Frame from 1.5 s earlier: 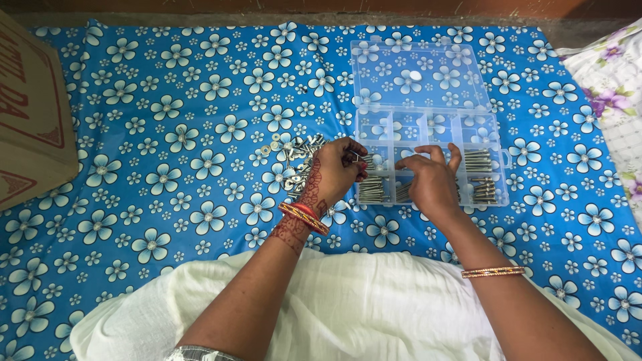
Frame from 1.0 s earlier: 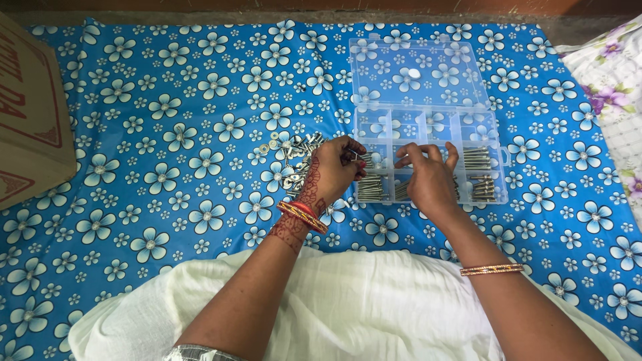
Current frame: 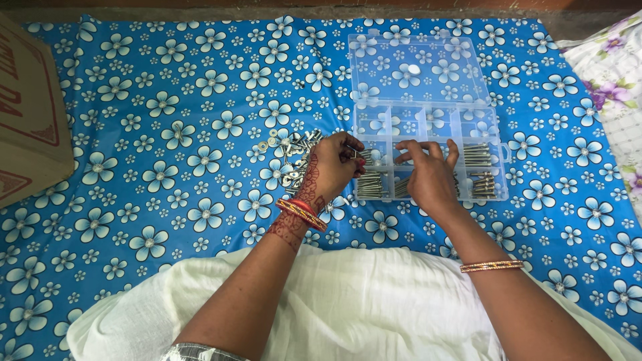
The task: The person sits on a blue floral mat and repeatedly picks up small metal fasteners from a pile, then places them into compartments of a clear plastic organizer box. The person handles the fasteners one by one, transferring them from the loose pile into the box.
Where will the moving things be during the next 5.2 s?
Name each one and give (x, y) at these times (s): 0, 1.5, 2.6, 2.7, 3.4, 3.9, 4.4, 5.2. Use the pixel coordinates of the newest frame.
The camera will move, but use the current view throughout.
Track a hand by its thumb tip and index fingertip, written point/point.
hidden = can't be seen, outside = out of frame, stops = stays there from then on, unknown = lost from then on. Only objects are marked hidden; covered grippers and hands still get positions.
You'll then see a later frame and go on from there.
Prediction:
right hand: (419, 169)/(398, 147) (403, 159)/(398, 154) (404, 163)/(402, 159) (404, 164)/(401, 160) (429, 154)/(428, 152) (425, 147)/(421, 146) (433, 146)/(433, 143) (441, 162)/(421, 164)

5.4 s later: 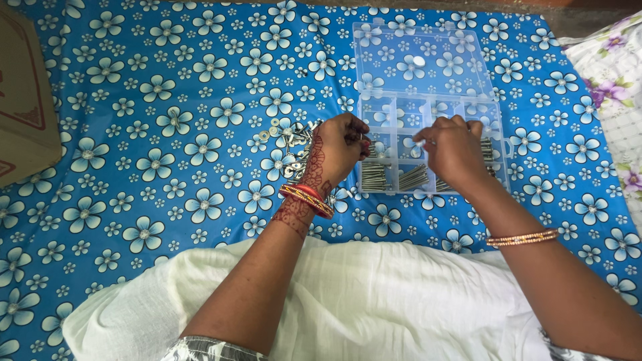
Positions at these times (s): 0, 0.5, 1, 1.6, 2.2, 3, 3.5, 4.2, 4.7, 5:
small silver screw: (360, 135) (369, 146) (373, 141) hidden hidden hidden hidden hidden hidden hidden
small silver screw: hidden hidden hidden (357, 138) (328, 134) hidden hidden (348, 116) (368, 126) (374, 135)
left hand: (356, 142)/(366, 132) (371, 153)/(370, 123) (372, 150)/(371, 128) (367, 149)/(367, 135) (338, 145)/(335, 132) (280, 139)/(282, 129) (300, 144)/(292, 136) (341, 117)/(340, 120) (371, 132)/(373, 123) (373, 140)/(375, 131)
right hand: (426, 145)/(416, 144) (377, 147)/(372, 140) (382, 140)/(382, 142) (415, 151)/(415, 151) (420, 152)/(412, 152) (420, 134)/(399, 129) (330, 134)/(318, 121) (354, 124)/(348, 108) (382, 129)/(378, 126) (384, 133)/(382, 133)

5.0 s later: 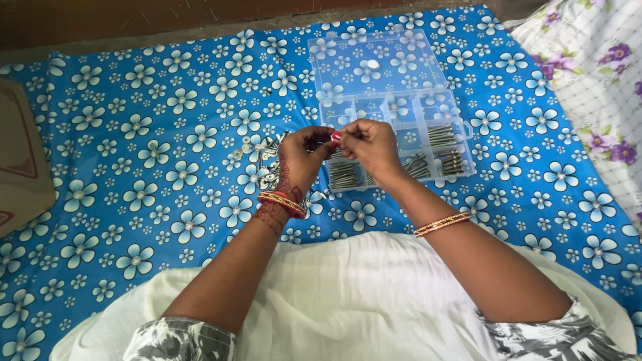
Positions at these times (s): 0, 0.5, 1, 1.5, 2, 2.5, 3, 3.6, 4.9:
small silver screw: (332, 140) (356, 128) hidden hidden hidden hidden hidden hidden hidden
small silver screw: hidden hidden hidden hidden hidden (291, 138) (324, 136) (327, 129) (333, 121)
left hand: (332, 145)/(333, 136) (328, 140)/(327, 129) (296, 133)/(295, 128) (282, 154)/(287, 138) (291, 165)/(302, 154) (292, 135)/(292, 138) (322, 128)/(321, 139) (326, 132)/(329, 129) (328, 124)/(331, 122)
right hand: (341, 137)/(339, 137) (360, 131)/(358, 131) (374, 150)/(374, 149) (362, 145)/(360, 139) (329, 166)/(325, 157) (324, 161)/(320, 148) (325, 142)/(326, 136) (334, 132)/(333, 124) (339, 120)/(336, 126)

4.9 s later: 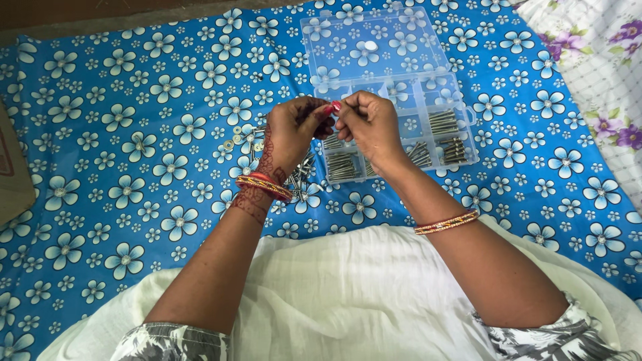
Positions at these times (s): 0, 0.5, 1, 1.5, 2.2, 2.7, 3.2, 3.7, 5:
small silver screw: (333, 107) (328, 106) (321, 104) (368, 122) hidden hidden hidden hidden hidden
small silver screw: hidden hidden hidden hidden hidden hidden (324, 111) (336, 105) (333, 99)
left hand: (327, 110)/(331, 108) (328, 111)/(330, 105) (329, 108)/(329, 106) (302, 140)/(305, 144) (291, 151)/(291, 147) (294, 156)/(293, 153) (314, 113)/(318, 112) (326, 107)/(329, 104) (331, 104)/(334, 100)
right hand: (339, 105)/(336, 112) (339, 103)/(338, 115) (337, 106)/(334, 106) (369, 118)/(374, 119) (387, 137)/(384, 139) (395, 139)/(380, 141) (333, 115)/(322, 106) (336, 109)/(337, 105) (343, 94)/(339, 107)

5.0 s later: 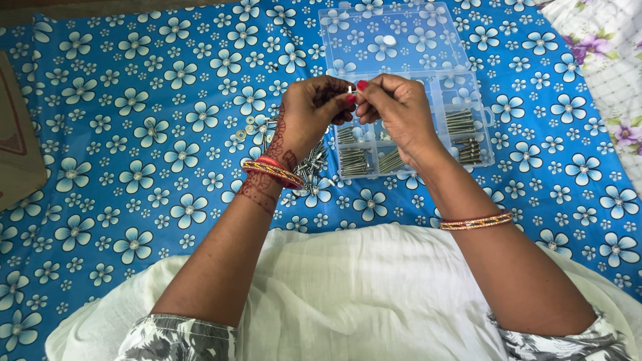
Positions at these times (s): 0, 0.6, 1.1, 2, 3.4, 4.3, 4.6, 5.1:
small silver screw: hidden hidden hidden hidden (352, 105) (352, 93) stops
left hand: (350, 96)/(352, 92) (350, 98)/(350, 98) (350, 90)/(350, 96) (320, 148)/(322, 147) (349, 113)/(352, 99) (347, 92)/(350, 93) (350, 91)/(347, 99) (351, 93)/(353, 91)
right hand: (363, 86)/(358, 100) (360, 90)/(356, 92) (362, 88)/(357, 92) (389, 132)/(386, 132) (359, 103)/(352, 111) (359, 93)/(355, 99) (359, 92)/(356, 93) (363, 86)/(362, 94)

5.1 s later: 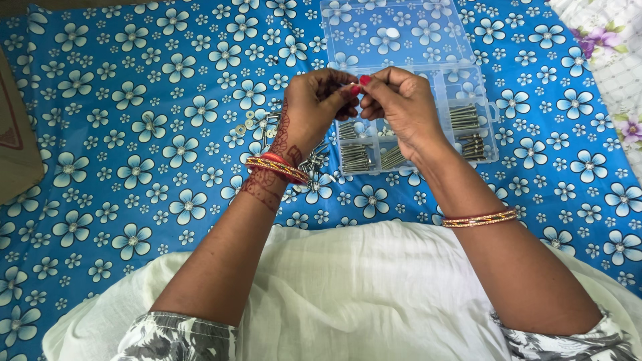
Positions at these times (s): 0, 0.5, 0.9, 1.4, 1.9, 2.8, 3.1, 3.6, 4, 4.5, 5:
small silver screw: hidden hidden hidden hidden hidden hidden hidden (347, 98) (350, 94) (352, 90) (353, 85)
left hand: (354, 88)/(356, 87) (348, 81)/(349, 89) (352, 88)/(351, 88) (352, 82)/(346, 96) (292, 136)/(281, 128) (285, 146)/(282, 143) (291, 134)/(287, 128) (335, 95)/(339, 93) (341, 91)/(343, 85) (347, 95)/(348, 83) (348, 87)/(351, 81)
right hand: (366, 81)/(365, 90) (357, 90)/(356, 89) (363, 85)/(359, 89) (367, 85)/(366, 86) (386, 130)/(387, 126) (374, 126)/(372, 116) (364, 120)/(362, 112) (354, 100)/(352, 91) (357, 98)/(354, 89) (363, 88)/(356, 91) (362, 84)/(357, 95)

